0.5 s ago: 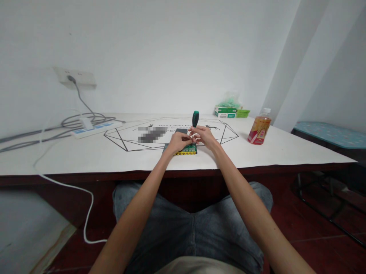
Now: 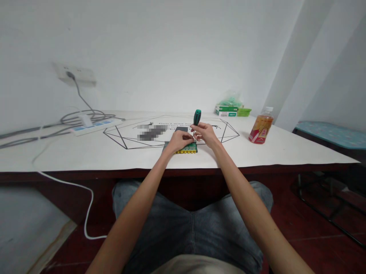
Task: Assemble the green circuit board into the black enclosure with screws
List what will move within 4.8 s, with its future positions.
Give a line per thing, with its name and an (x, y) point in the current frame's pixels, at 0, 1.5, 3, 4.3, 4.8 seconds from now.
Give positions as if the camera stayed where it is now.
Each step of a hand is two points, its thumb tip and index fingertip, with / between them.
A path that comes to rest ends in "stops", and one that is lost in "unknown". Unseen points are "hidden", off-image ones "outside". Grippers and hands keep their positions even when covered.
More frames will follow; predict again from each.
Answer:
left hand: (194, 140)/(194, 141) (194, 139)/(194, 142) (188, 138)/(190, 136) (180, 138)/(182, 137) (180, 138)/(183, 138)
right hand: (191, 126)/(193, 129) (191, 125)/(194, 129) (194, 123)/(196, 127) (198, 121)/(199, 127) (197, 121)/(199, 127)

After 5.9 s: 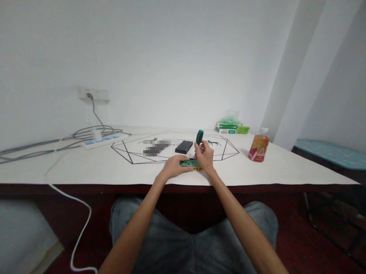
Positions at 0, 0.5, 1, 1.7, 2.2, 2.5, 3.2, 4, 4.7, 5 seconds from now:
green and black screwdriver: (198, 142) (194, 142) stops
left hand: (193, 169)/(190, 162) (193, 169)/(191, 162) (192, 166)/(192, 162) (191, 161)/(191, 162) stops
right hand: (195, 144)/(197, 143) (191, 145)/(193, 145) (189, 146)/(190, 148) (188, 150)/(189, 154) (188, 151)/(189, 155) (187, 151)/(188, 153) (183, 138)/(192, 142) (186, 142)/(190, 139) (190, 145)/(188, 142) (190, 146)/(190, 143)

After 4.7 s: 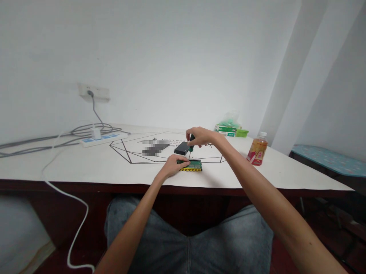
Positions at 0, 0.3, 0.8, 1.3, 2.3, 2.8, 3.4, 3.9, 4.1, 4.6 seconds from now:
right hand: (191, 146)/(189, 142) (190, 147)/(191, 144) (190, 145)/(190, 143) (187, 144)/(187, 143) (188, 145)/(187, 141) (190, 145)/(188, 142) (189, 143)/(187, 139) (188, 143)/(186, 139) (188, 144)/(186, 137) (187, 142)/(185, 136)

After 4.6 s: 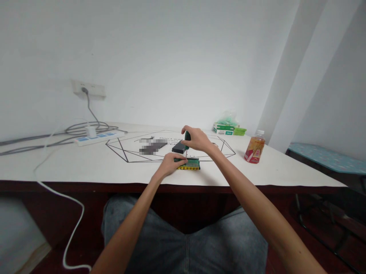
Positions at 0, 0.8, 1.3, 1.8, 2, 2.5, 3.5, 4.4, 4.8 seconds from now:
green and black screwdriver: (188, 141) (187, 139) (188, 140) (195, 132) (207, 131) (211, 156) (212, 157) (180, 138) (180, 139)
left hand: (188, 161)/(187, 161) (185, 160)/(187, 161) (185, 161)/(187, 162) (182, 156)/(183, 156) (178, 150)/(179, 150) (180, 156)/(179, 156) (177, 164)/(172, 163) (177, 156)/(179, 156) (177, 156)/(179, 156)
right hand: (184, 142)/(182, 135) (184, 139)/(184, 132) (185, 140)/(185, 134) (191, 132)/(192, 125) (205, 130)/(209, 125) (212, 158)/(211, 157) (213, 157)/(216, 161) (175, 133)/(181, 138) (175, 135)/(181, 139)

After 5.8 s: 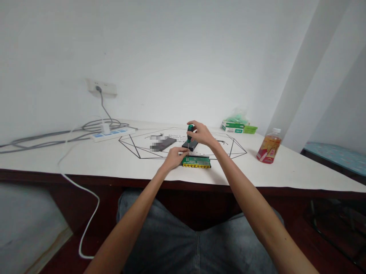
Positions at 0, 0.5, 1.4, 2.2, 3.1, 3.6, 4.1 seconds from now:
right hand: (188, 133)/(186, 126) (187, 136)/(186, 125) (183, 138)/(186, 134) (181, 139)/(184, 139) (180, 140)/(182, 142) stops

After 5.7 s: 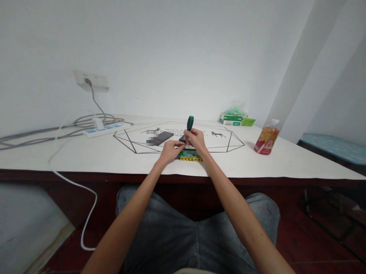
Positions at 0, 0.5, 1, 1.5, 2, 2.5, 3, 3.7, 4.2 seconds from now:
green and black screwdriver: (189, 128) (190, 129) (189, 129) (188, 129) (186, 129) (189, 128) (190, 129) (194, 126) (216, 133)
right hand: (184, 130)/(187, 136) (183, 131)/(187, 136) (183, 131)/(187, 136) (183, 132)/(185, 136) (180, 133)/(184, 138) (183, 130)/(186, 137) (183, 130)/(186, 138) (187, 127)/(190, 136) (212, 132)/(216, 141)

